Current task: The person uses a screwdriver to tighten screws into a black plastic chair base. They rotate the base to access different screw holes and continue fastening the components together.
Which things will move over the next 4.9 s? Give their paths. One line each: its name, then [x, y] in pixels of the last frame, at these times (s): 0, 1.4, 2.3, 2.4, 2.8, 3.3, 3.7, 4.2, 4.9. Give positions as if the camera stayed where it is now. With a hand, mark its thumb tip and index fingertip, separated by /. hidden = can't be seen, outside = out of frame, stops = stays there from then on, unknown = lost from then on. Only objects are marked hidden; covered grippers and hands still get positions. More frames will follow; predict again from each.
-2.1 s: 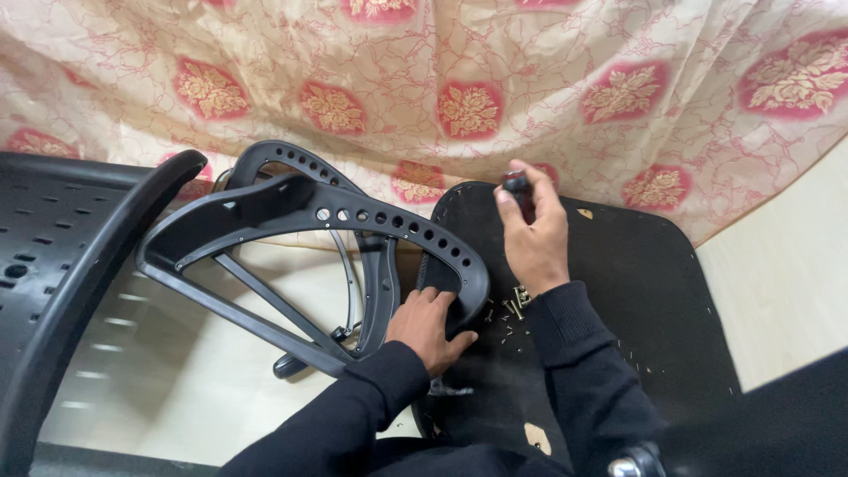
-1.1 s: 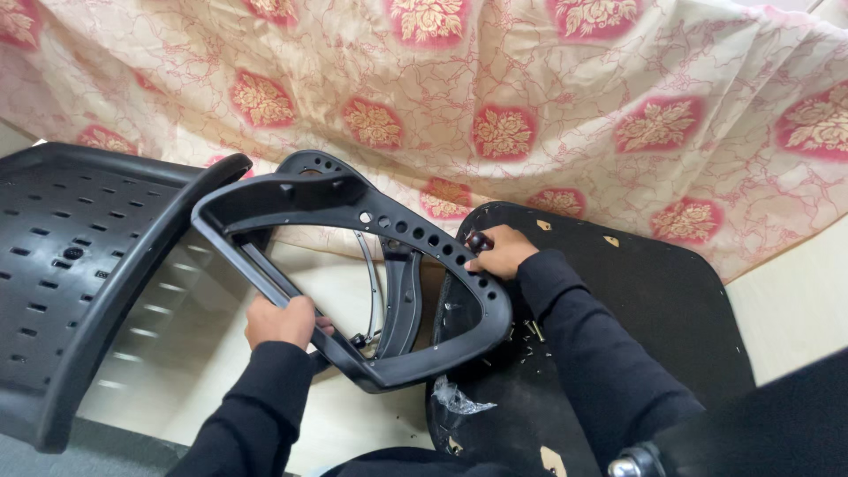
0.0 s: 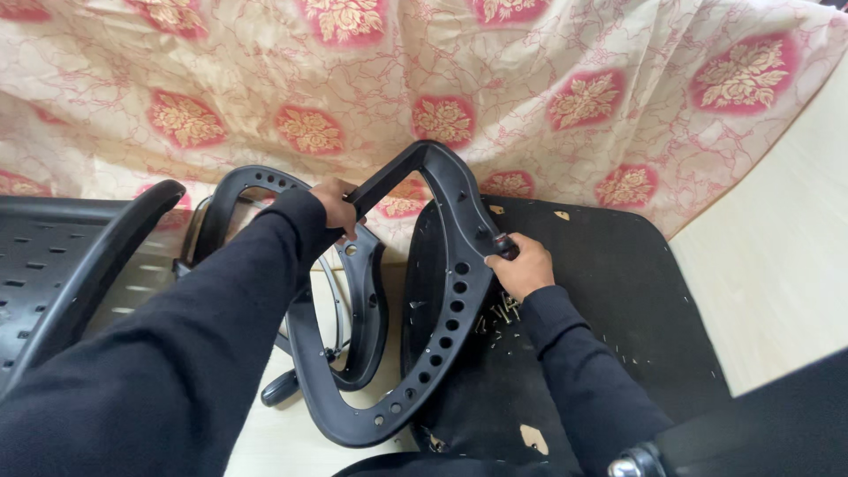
red and black screwdriver: [505, 248] [465, 269] [431, 285] [431, 283] [429, 284] [429, 281] [412, 281] stops
left hand: [352, 229]/[361, 214] [393, 358]/[387, 356] [399, 356]/[407, 354] [401, 353]/[409, 351] [394, 355]/[413, 353] [376, 366]/[412, 361] [378, 372]/[409, 365] [382, 369]/[407, 364] [324, 333]/[289, 294]
right hand: [487, 258]/[497, 247] [447, 251]/[478, 203] [413, 271]/[426, 237] [415, 272]/[427, 239] [411, 270]/[425, 237] [414, 268]/[428, 234] [400, 256]/[411, 227] [400, 258]/[408, 226] [391, 272]/[402, 223]

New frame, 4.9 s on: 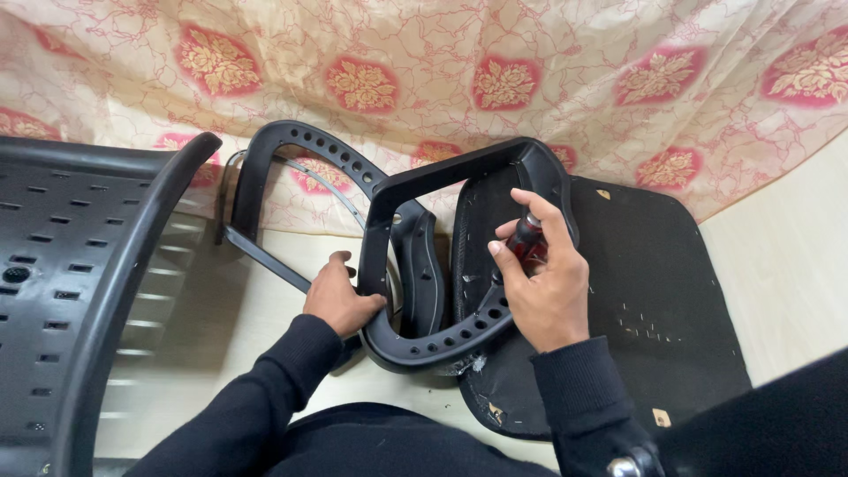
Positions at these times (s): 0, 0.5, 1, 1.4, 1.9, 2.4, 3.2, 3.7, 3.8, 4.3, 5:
red and black screwdriver: [513, 252] [445, 271] [436, 273] [430, 273] [422, 282] [409, 284] [411, 274] [416, 281] [417, 280] [418, 285] [411, 290]
left hand: [380, 296]/[340, 252] [382, 306]/[353, 262] [384, 308]/[356, 263] [385, 307]/[358, 264] [376, 309]/[352, 250] [375, 327]/[383, 283] [392, 344]/[389, 330] [396, 366]/[387, 318] [400, 375]/[385, 320] [403, 367]/[386, 329] [401, 370]/[386, 333]
right hand: [492, 244]/[513, 193] [427, 264]/[452, 207] [411, 271]/[433, 215] [408, 271]/[426, 215] [414, 264]/[416, 223] [412, 274]/[417, 261] [400, 293]/[409, 239] [418, 270]/[423, 239] [422, 270]/[433, 238] [432, 275]/[431, 259] [412, 283]/[411, 259]

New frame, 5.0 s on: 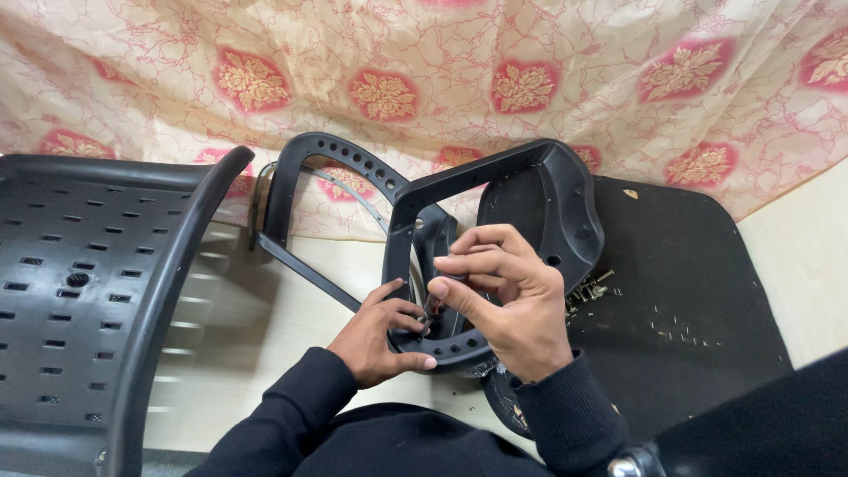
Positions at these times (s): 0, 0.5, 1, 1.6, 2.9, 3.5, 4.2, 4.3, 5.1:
right hand: [441, 287]/[440, 263] [460, 278]/[453, 257] [461, 287]/[454, 271] [452, 284]/[447, 264] [454, 278]/[448, 242] [455, 280]/[442, 257] [461, 272]/[459, 256] [448, 276]/[454, 262] [457, 276]/[454, 245]

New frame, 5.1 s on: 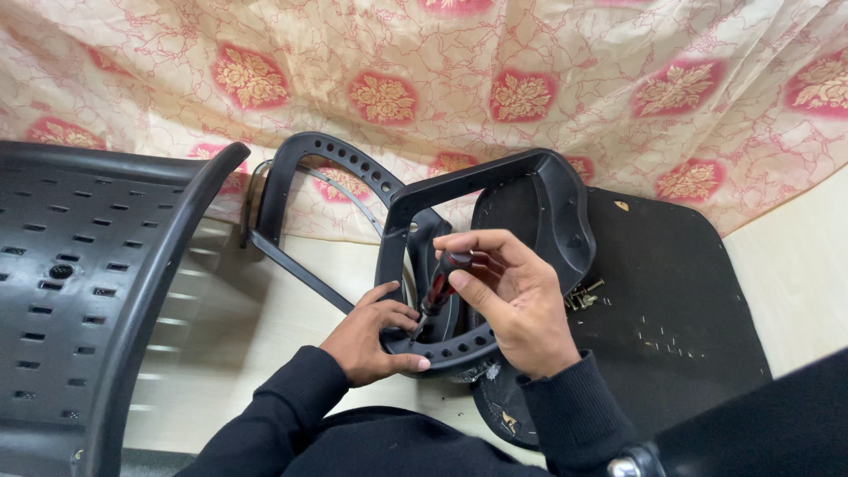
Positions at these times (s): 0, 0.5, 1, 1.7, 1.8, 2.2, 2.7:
red and black screwdriver: [440, 284] [434, 290] [440, 281] [476, 274] [476, 274] [466, 281] [460, 283]
left hand: [426, 370]/[411, 332] [425, 371]/[411, 331] [401, 332]/[398, 281] [371, 237]/[395, 263] [369, 237]/[397, 264] [379, 225]/[401, 268] [376, 234]/[401, 270]
right hand: [455, 278]/[454, 247] [447, 289]/[447, 260] [435, 292]/[447, 240] [477, 280]/[500, 237] [476, 279]/[499, 236] [466, 284]/[486, 240] [460, 290]/[476, 247]

